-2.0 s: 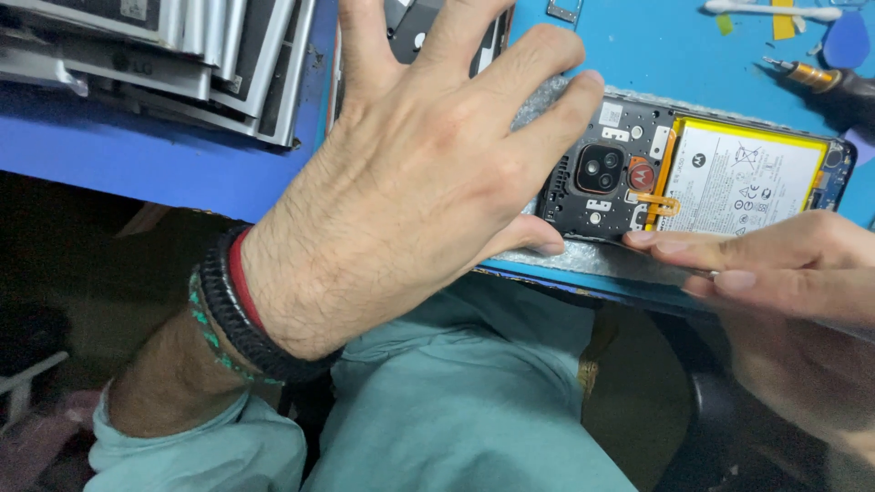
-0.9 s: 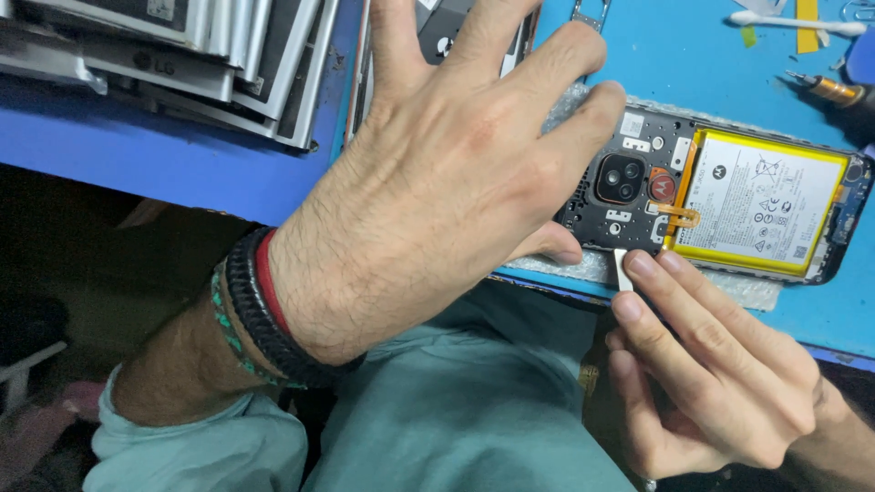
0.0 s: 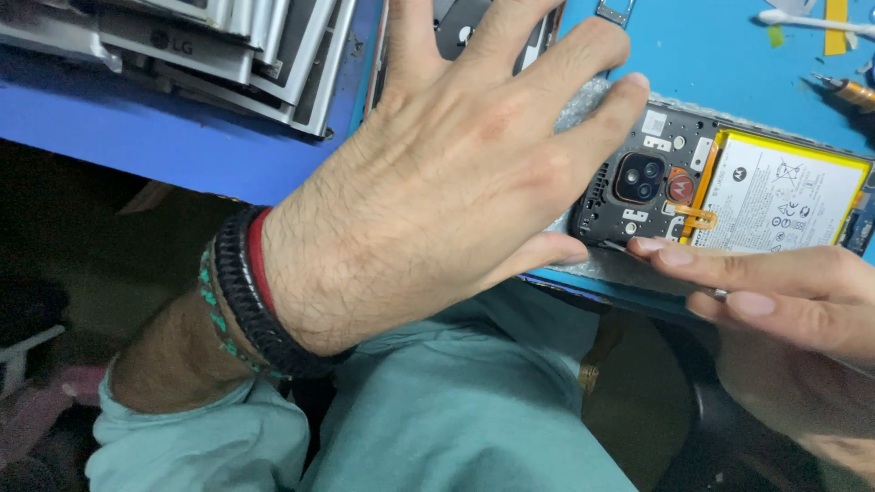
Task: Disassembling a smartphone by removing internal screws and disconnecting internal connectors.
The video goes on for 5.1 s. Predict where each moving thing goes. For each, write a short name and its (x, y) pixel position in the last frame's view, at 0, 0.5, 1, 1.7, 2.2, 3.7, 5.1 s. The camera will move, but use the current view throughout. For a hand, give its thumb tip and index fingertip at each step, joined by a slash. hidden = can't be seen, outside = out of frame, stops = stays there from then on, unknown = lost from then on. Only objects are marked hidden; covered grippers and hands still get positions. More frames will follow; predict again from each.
opened smartphone with yellow-edged battery: (725, 195) (723, 195) (780, 186) (803, 187) (796, 189) (765, 186) (771, 191)
metal pry spudger: (725, 295) (741, 302) (639, 328) (637, 338) (830, 332) (793, 230) (813, 281)
black motherboard cover with camera glass: (648, 178) (648, 178) (648, 178) (648, 178) (648, 178) (687, 220) (683, 152)
left hand: (578, 260)/(617, 75) (574, 253)/(604, 82) (578, 261)/(656, 68) (577, 263)/(668, 79) (609, 296)/(757, 41) (782, 261)/(777, 122) (798, 107)/(854, 140)
right hand: (708, 318)/(700, 306) (671, 265)/(647, 253) (638, 338)/(628, 280) (619, 353)/(613, 295) (820, 339)/(852, 347) (731, 226)/(746, 212) (731, 250)/(740, 227)

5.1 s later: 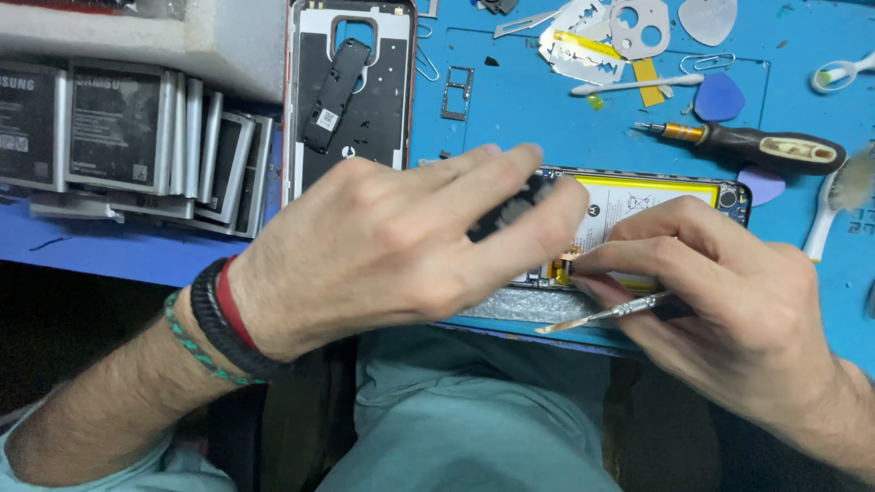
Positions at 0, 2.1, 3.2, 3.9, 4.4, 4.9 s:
metal pry spudger: (656, 299) (817, 286) (730, 341) (680, 340) (654, 333) (539, 389)
black motherboard cover with camera glass: (509, 208) (351, 84) stops
left hand: (512, 180)/(560, 197) (512, 283)/(423, 171) (505, 249)/(445, 162) (493, 279)/(455, 160) stops
right hand: (589, 279)/(585, 260) (777, 314)/(756, 270) (754, 356)/(694, 308) (690, 372)/(655, 299) (658, 371)/(626, 280) (538, 371)/(521, 358)

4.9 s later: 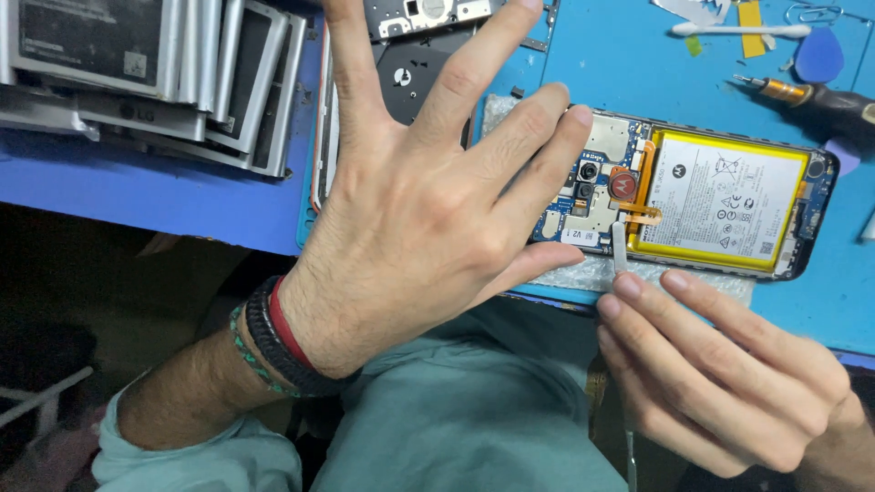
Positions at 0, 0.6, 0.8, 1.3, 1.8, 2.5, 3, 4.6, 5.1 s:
opened smartphone with yellow-edged battery: (677, 189) (675, 187) (674, 189) (674, 187) (673, 186) (671, 194) (671, 194) (729, 238) (758, 235)
metal pry spudger: (625, 369) (645, 372) (629, 364) (658, 328) (684, 294) (731, 322) (782, 332) hidden hidden
red fingerprint sensor with orange flex cable: (623, 191) (623, 191) (623, 191) (623, 191) (618, 193) hidden hidden (475, 45) (475, 45)
left hand: (576, 249)/(571, 109) (575, 244)/(569, 107) (575, 245)/(568, 109) (574, 247)/(566, 108) (567, 255)/(563, 105) (550, 98)/(532, 131) outside/(403, 34) (594, 232)/(611, 155) (693, 201)/(664, 196)
right hand: (626, 350)/(600, 336) (677, 404)/(615, 336) (643, 374)/(601, 331) (801, 368)/(800, 359) (706, 241)/(658, 198) (698, 254)/(707, 181) (744, 280)/(747, 229) unknown

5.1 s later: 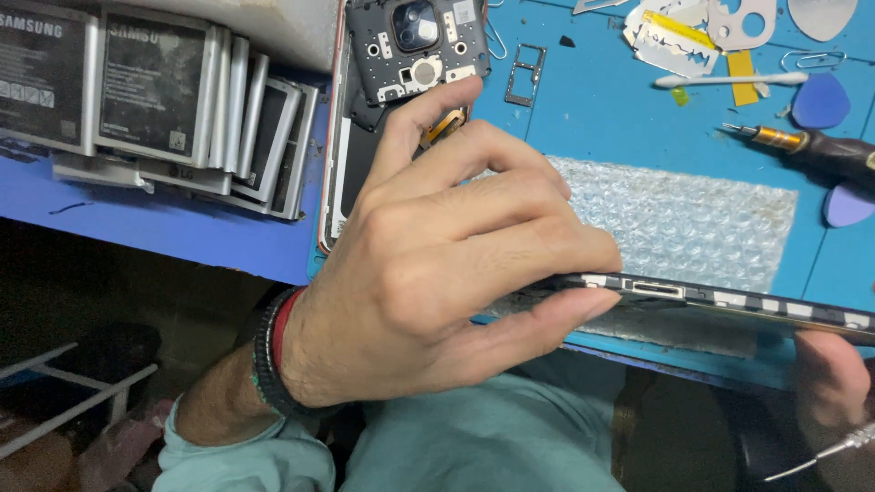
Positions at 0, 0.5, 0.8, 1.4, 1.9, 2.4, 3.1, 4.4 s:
opened smartphone with yellow-edged battery: (711, 303) (679, 257) (674, 245) (677, 244) (660, 243) stops
metal pry spudger: hidden (855, 360) (829, 315) (819, 323) (851, 308) hidden hidden (614, 375)
left hand: (611, 281)/(600, 269) (577, 182)/(579, 154) (505, 133)/(520, 120) (542, 204)/(508, 122) (545, 321)/(537, 144) (538, 315)/(533, 156) stops

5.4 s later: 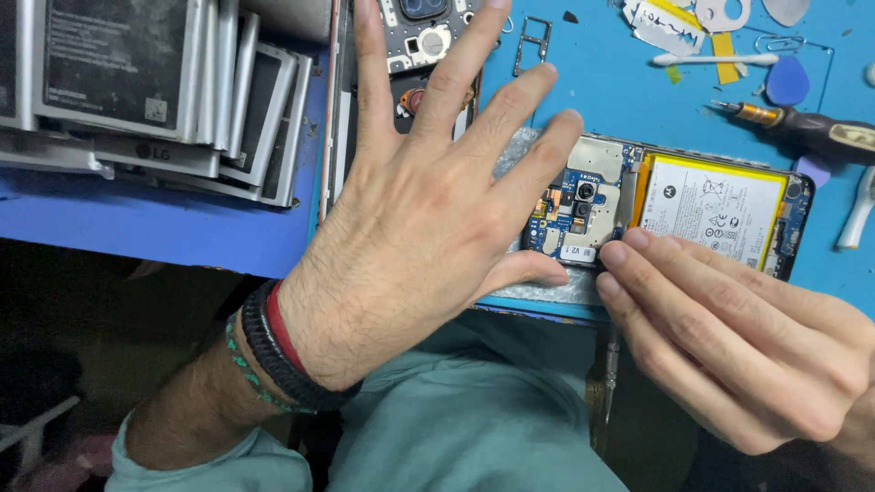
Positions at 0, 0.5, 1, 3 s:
opened smartphone with yellow-edged battery: (663, 212) (664, 211) (685, 212) (685, 212)
metal pry spudger: (615, 307) (786, 273) outside hidden
left hand: (557, 285)/(561, 117) (556, 286)/(564, 116) (599, 297)/(675, 131) (603, 332)/(679, 294)
right hand: (641, 316)/(607, 278) (758, 308)/(805, 328) outside unknown

